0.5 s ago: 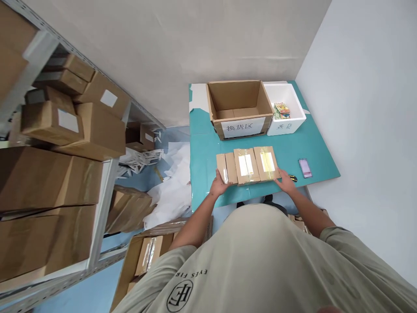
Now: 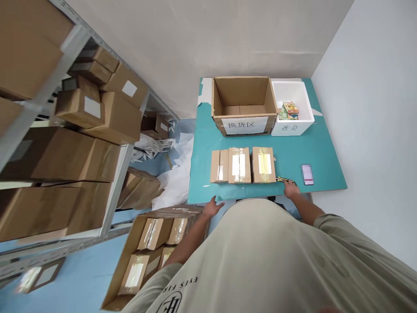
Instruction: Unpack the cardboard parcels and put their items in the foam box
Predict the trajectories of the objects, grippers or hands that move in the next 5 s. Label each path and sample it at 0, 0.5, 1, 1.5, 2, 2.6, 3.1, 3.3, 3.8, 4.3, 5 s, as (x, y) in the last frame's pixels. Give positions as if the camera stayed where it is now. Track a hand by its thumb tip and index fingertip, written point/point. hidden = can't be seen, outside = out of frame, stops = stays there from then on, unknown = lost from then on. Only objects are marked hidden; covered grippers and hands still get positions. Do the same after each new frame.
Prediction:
cardboard parcel with yellowish tape: (263, 164) (263, 164) (263, 164) (263, 164) (263, 164) (263, 164) (263, 164) (263, 164) (267, 165) (270, 167) (272, 165)
yellow and black utility knife: (285, 180) (282, 179) (293, 181) (281, 158) (267, 152) (265, 159) (268, 161) (269, 162) (279, 168) (298, 178) (279, 164)
left hand: (223, 199)/(216, 194) (228, 215)/(221, 211) (249, 182)/(247, 174) (258, 183)/(261, 176) (256, 181)/(260, 178) (256, 180)/(260, 178) (258, 180)/(261, 180) (259, 181)/(261, 181) (258, 173)/(264, 163) (263, 170)/(277, 161) (257, 171)/(268, 150)
right hand: (286, 189)/(285, 181) (285, 182)/(282, 178) (289, 186)/(288, 181) (277, 159)/(277, 155) (269, 156)/(268, 148) (268, 165)/(268, 153) (270, 168)/(272, 156) (269, 169)/(273, 157) (280, 172)/(282, 162) (295, 178)/(298, 171) (279, 170)/(273, 163)

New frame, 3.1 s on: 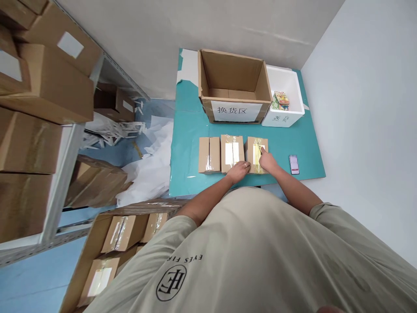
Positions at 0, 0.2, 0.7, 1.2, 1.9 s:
yellow and black utility knife: (262, 150) (262, 151) (271, 158) (286, 169) (268, 156)
left hand: (247, 170)/(251, 170) (249, 171)/(251, 171) (248, 163)/(254, 153) (253, 161)/(267, 152) (246, 162)/(258, 141)
right hand: (261, 158)/(263, 147) (260, 160)/(263, 148) (270, 162)/(273, 153) (285, 169)/(287, 163) (270, 161)/(264, 154)

